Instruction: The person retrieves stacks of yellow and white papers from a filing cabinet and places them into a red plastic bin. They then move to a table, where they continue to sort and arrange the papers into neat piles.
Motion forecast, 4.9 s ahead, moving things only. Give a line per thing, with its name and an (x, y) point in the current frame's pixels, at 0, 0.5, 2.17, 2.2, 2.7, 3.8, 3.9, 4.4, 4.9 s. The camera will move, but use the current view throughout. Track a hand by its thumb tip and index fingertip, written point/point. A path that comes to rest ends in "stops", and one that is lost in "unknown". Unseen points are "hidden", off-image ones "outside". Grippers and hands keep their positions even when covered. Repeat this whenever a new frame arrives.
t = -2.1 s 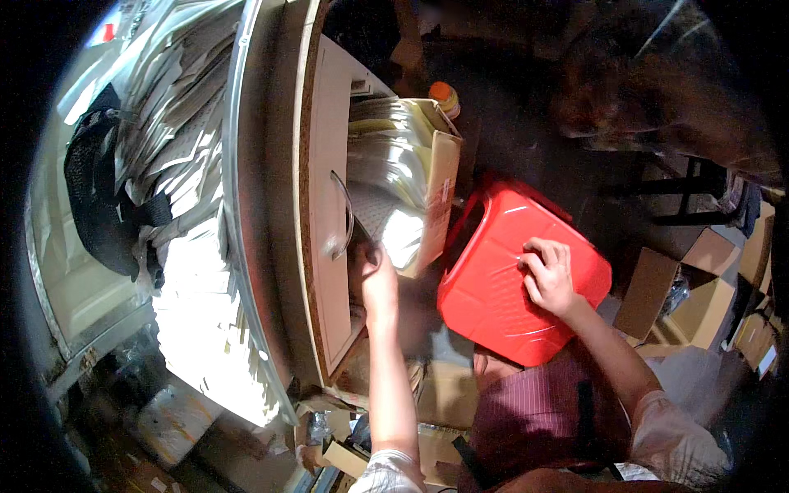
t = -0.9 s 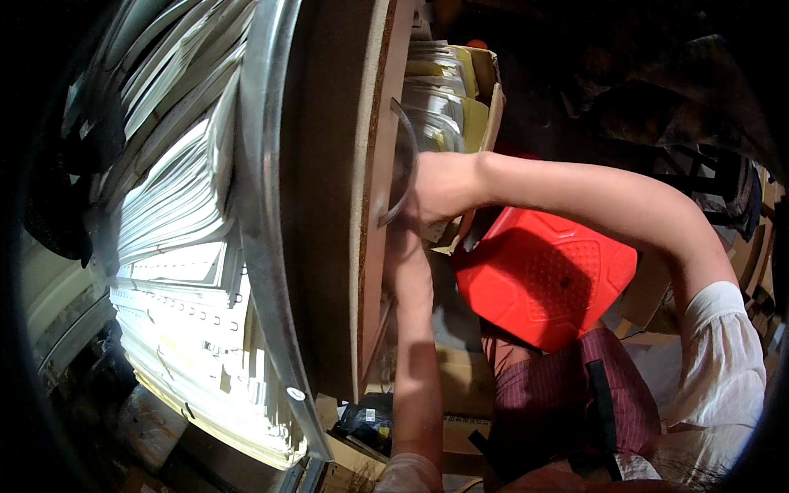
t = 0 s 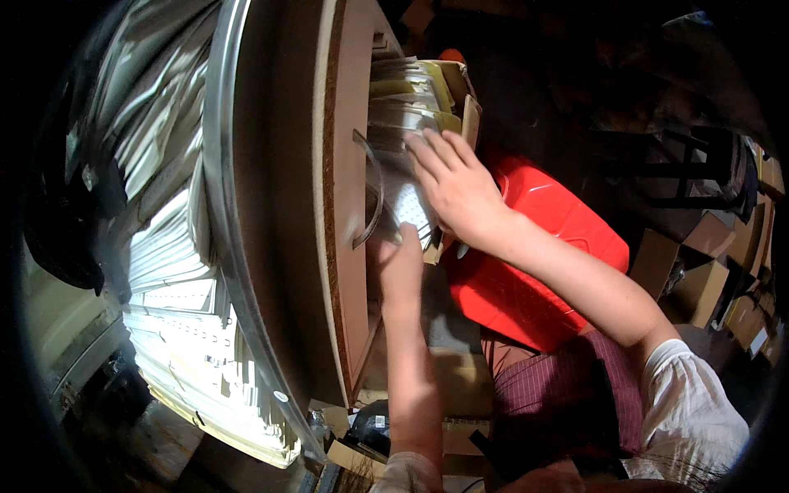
left hand: (405, 222)/(388, 203) (382, 156)/(374, 158) (376, 185)/(348, 176) (376, 185)/(348, 176) (376, 182)/(355, 172) (389, 181)/(381, 174) (383, 181)/(374, 173) (367, 182)/(347, 173) (372, 177)/(361, 166)
right hand: (434, 190)/(425, 164) (440, 199)/(440, 182) (406, 187)/(402, 160) (405, 185)/(402, 157) (414, 183)/(398, 163) (424, 188)/(411, 175) (423, 194)/(411, 175) (417, 187)/(413, 170) (414, 190)/(413, 170)

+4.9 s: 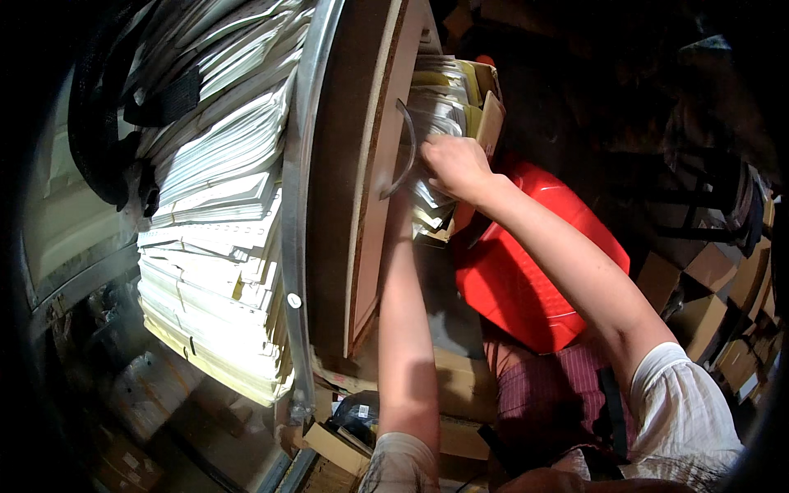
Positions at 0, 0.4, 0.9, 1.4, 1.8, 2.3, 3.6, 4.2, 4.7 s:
stack of yellow sticker sheets: hidden hidden hidden hidden hidden (484, 246) (555, 251) (534, 254) (537, 255)
left hand: (394, 162)/(384, 152) (395, 157)/(377, 150) (406, 165)/(386, 150) (412, 144)/(400, 143) (415, 148)/(403, 144) (430, 223)/(423, 210) (469, 289)/(477, 274) (488, 279)/(492, 256) (492, 269)/(496, 253)
right hand: (431, 178)/(432, 159) (437, 159)/(432, 157) (424, 161)/(438, 146) (443, 165)/(442, 154) (432, 149)/(437, 141) (546, 329)/(548, 317) (584, 244)/(584, 227) (572, 245)/(577, 231) (565, 240)/(571, 224)

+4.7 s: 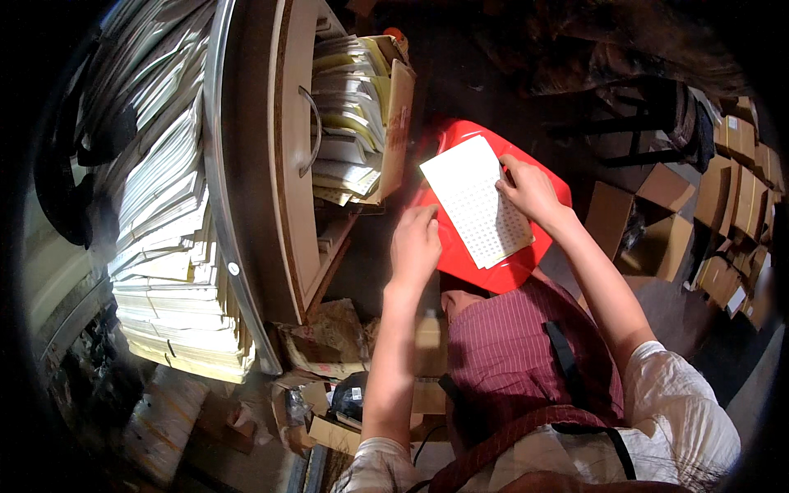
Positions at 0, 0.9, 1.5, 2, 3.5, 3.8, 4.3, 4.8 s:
left hand: (432, 221)/(434, 206) (320, 152)/(318, 150) (336, 167)/(317, 153) (330, 161)/(325, 149) (343, 156)/(322, 144) (332, 160)/(322, 144) (327, 153)/(328, 152) (328, 158)/(325, 153)
right hand: (500, 181)/(504, 165) (392, 141)/(380, 126) (363, 161)/(352, 142) (372, 186)/(355, 164) (362, 122)/(359, 113) (358, 166)/(355, 160) (363, 152)/(356, 145) (356, 149)/(357, 134)

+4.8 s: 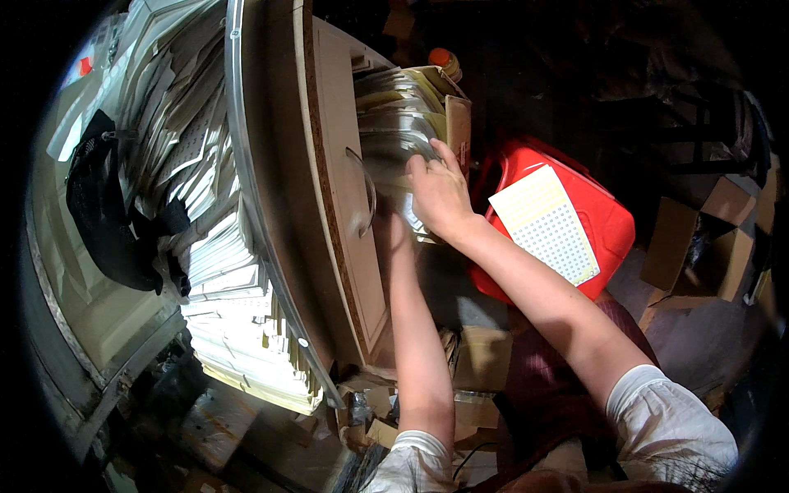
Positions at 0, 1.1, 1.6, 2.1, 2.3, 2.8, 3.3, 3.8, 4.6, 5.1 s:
stack of yellow sticker sheets: (545, 226) (545, 226) (545, 226) (542, 228) (546, 227) (580, 232) (612, 263) (572, 256) (566, 207) (564, 208)
white dotted sticker sheet: hidden (448, 270) (471, 276) (481, 284) (490, 294) (524, 281) (551, 268) stops
left hand: (390, 191)/(387, 184) (408, 226)/(413, 215) (458, 280)/(460, 265) (459, 283)/(459, 268) (470, 289)/(469, 274) (516, 302)/(500, 280) (541, 286)/(535, 268) (503, 276)/(503, 252) (407, 157)/(381, 150) (396, 210)/(390, 200)
right hand: (417, 183)/(417, 170) (496, 336)/(490, 323) (522, 323)/(514, 315) (563, 244)/(590, 209) (565, 251)/(587, 213) (600, 256)/(633, 225) (635, 275)/(630, 261) (613, 250)/(599, 242) (585, 213)/(586, 196) (586, 213)/(587, 199)

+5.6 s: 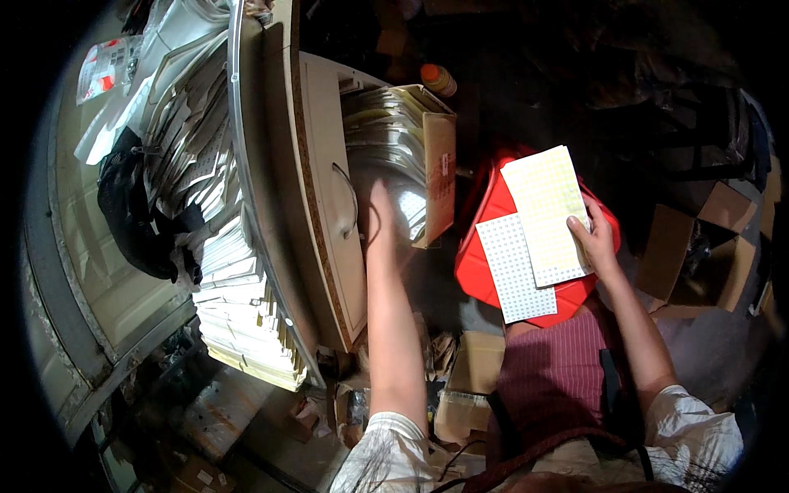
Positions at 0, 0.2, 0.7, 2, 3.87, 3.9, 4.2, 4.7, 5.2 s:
stack of yellow sticker sheets: (550, 216) (560, 219) (575, 244) (546, 272) (553, 277) (553, 276) (528, 271) (527, 272) (505, 286)
white dotted sticker sheet: hidden hidden (429, 234) (485, 260) (518, 278) stops
left hand: (376, 176)/(374, 176) (402, 156)/(398, 165) (425, 265)/(431, 260) (496, 285)/(491, 285) (549, 301)/(544, 295) (549, 301)/(544, 296) (550, 305)/(541, 285) (547, 300)/(536, 281) (463, 289)/(477, 274)
right hand: (570, 219)/(572, 200) (580, 223)/(583, 201) (583, 246)/(568, 227) (571, 281)/(565, 272) (524, 271)/(506, 263) (524, 270)/(505, 262) (510, 247)/(485, 241) (499, 241)/(480, 237) (485, 253)/(480, 231)

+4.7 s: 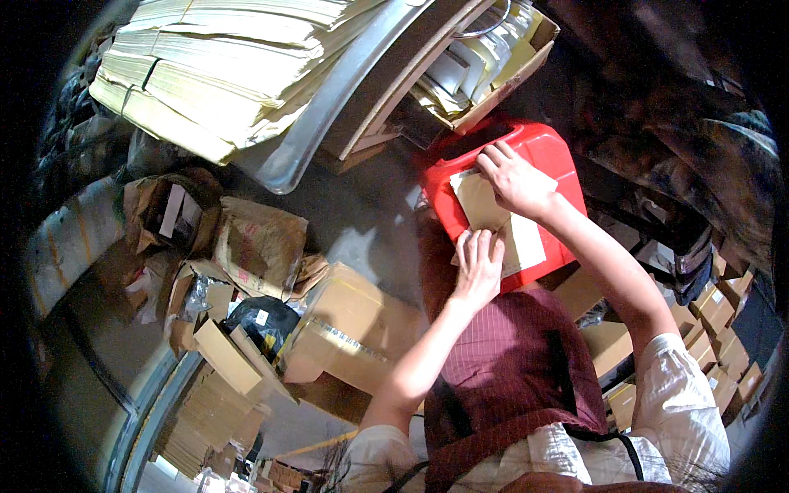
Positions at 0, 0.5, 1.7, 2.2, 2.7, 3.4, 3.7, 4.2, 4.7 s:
stack of yellow sticker sheets: (498, 224) (492, 221) (594, 160) (599, 142) (592, 122) (509, 130) (458, 85) (413, 111) hidden
left hand: (495, 263)/(497, 239) (453, 197)/(468, 192) (405, 67)/(402, 56) (475, 53)/(461, 60) (417, 80)/(412, 77) (412, 86)/(409, 86) (424, 86)/(419, 86) (441, 88)/(430, 81) (432, 86)/(424, 74)
right hand: (494, 179)/(482, 163) (504, 175)/(501, 154) (635, 175)/(624, 163) (642, 161)/(627, 148) (643, 130)/(624, 116) (541, 99)/(525, 88) (476, 38)/(456, 28) (407, 81)/(403, 71) (462, 72)/(461, 45)

